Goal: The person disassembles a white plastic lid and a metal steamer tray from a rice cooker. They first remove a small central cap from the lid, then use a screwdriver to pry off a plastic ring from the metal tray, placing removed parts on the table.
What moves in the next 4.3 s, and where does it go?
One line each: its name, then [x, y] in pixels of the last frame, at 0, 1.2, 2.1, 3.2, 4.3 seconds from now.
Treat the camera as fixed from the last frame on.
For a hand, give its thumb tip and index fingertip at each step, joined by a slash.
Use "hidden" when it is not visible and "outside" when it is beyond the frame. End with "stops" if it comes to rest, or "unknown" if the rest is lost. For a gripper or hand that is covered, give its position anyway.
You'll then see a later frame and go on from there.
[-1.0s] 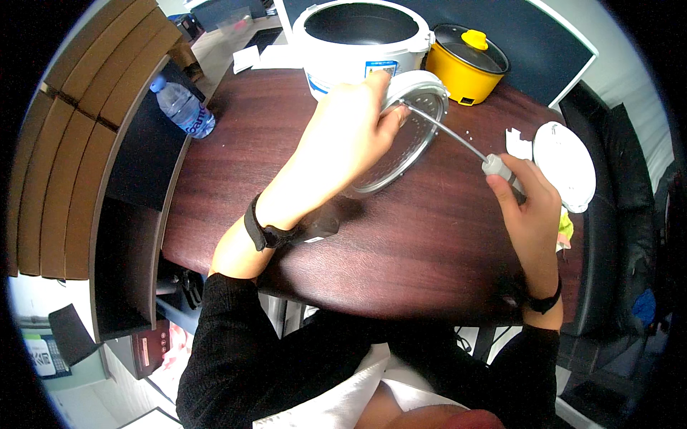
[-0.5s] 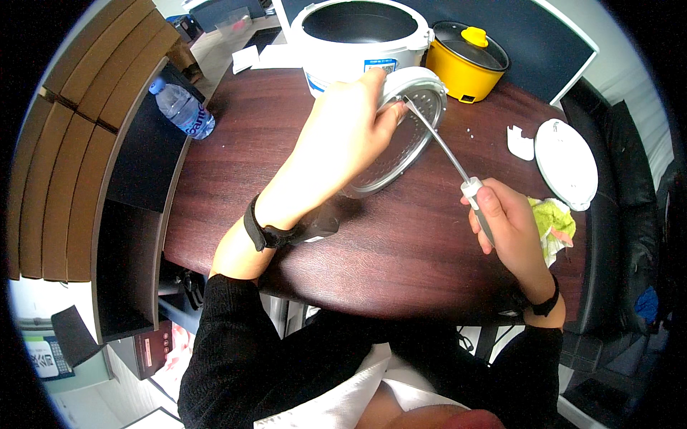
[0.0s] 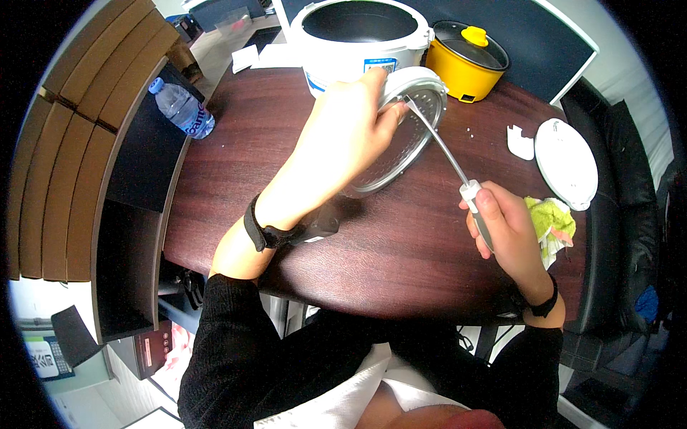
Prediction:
screwdriver with gray and white handle: [460, 174] [459, 175] [463, 171] [469, 166] [506, 155]
right hand: [480, 187]/[463, 210] [477, 193]/[462, 214] [481, 184]/[465, 205] [487, 179]/[473, 198] [510, 175]/[510, 185]

